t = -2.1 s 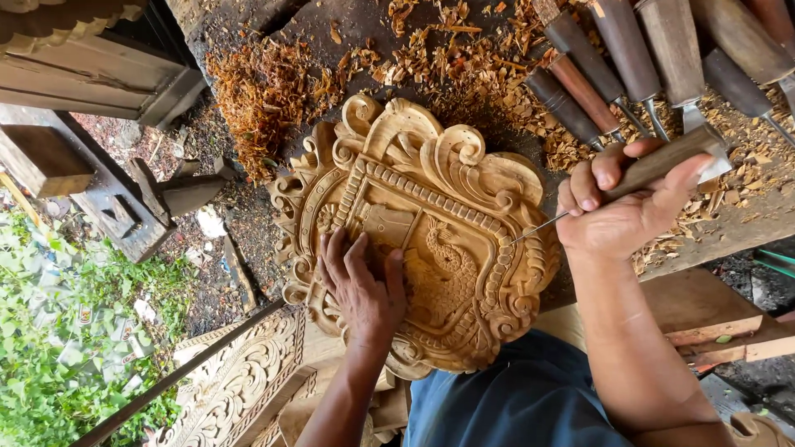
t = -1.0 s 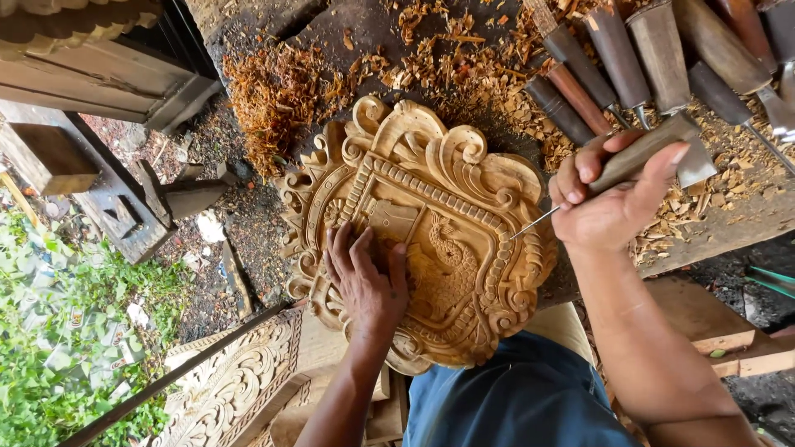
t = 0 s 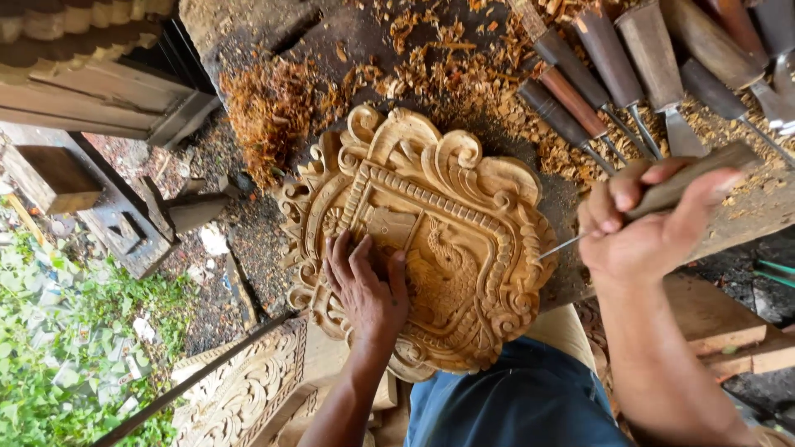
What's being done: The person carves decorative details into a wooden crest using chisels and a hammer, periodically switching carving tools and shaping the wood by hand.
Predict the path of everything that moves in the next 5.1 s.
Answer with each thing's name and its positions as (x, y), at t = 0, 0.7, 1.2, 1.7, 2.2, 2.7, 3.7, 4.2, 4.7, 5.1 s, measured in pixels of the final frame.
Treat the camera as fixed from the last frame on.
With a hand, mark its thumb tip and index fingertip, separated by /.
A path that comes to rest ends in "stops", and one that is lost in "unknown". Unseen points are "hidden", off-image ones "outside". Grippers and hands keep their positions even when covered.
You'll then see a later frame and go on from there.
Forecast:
narrow chisel with gray-brown wooden handle: (653, 201) (579, 162) (564, 152) (605, 186) (604, 183) (608, 192) (603, 203) (642, 231) (653, 338) (629, 220)
left hand: (398, 252)/(364, 235) (401, 253)/(364, 235) (401, 252)/(367, 234) (402, 251)/(369, 233) (399, 252)/(368, 233) (399, 252)/(367, 234) (400, 252)/(366, 234) (425, 281)/(420, 270) (632, 362)/(629, 317) (529, 228)/(521, 204)
right hand: (728, 190)/(640, 194) (599, 129)/(598, 94) (554, 145)/(592, 96) (601, 169)/(662, 140) (628, 155)/(653, 133) (683, 180)/(624, 159) (673, 187)/(611, 168) (680, 212)/(688, 188) (681, 354)/(698, 315) (662, 184)/(636, 170)

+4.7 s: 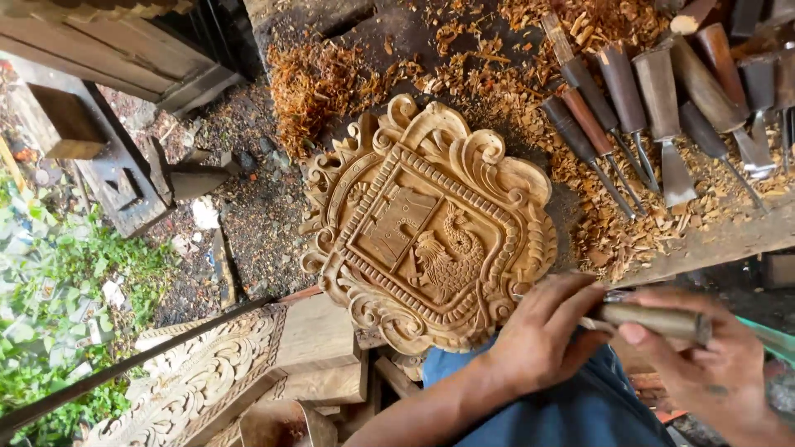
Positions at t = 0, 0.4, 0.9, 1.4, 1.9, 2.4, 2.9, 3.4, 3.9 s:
narrow chisel with gray-brown wooden handle: (617, 315) (606, 210) (631, 310) (593, 331) (579, 333) (570, 330) (569, 327) (569, 323) (567, 318)
left hand: (598, 336)/(599, 293) (520, 213)/(515, 191) (599, 311)/(620, 276) (570, 322)/(592, 289) (562, 326)/(585, 295) (568, 332)/(574, 304) (573, 327)/(571, 307) (573, 322)/(571, 308) (574, 319)/(563, 307)
right hand: (640, 332)/(656, 298) (636, 178)/(616, 169) (676, 340)/(663, 308) (613, 371)/(609, 338) (594, 375)/(591, 340) (587, 375)/(586, 338) (583, 376)/(581, 334) (585, 370)/(584, 330) (585, 365)/(583, 325)

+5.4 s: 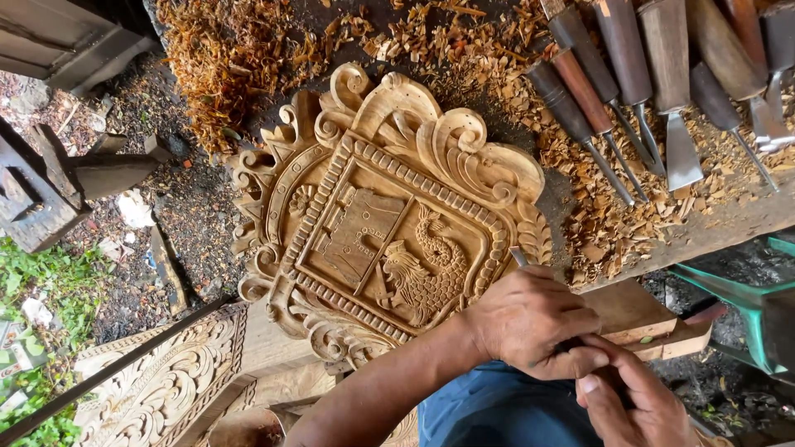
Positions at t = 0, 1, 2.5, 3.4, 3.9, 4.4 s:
narrow chisel with gray-brown wooden handle: (579, 345) (565, 333) (614, 348) (642, 243) (552, 158) (557, 152)
left hand: (598, 358)/(579, 332) (606, 328)/(569, 323) (640, 367)/(632, 321) (638, 308)/(611, 255) (337, 210)/(314, 182) (349, 186)/(311, 153)
right hand: (596, 386)/(589, 344) (558, 361)/(554, 339) (651, 373)/(633, 347) (704, 233)/(661, 226) (573, 121)/(589, 89) (574, 127)/(608, 93)

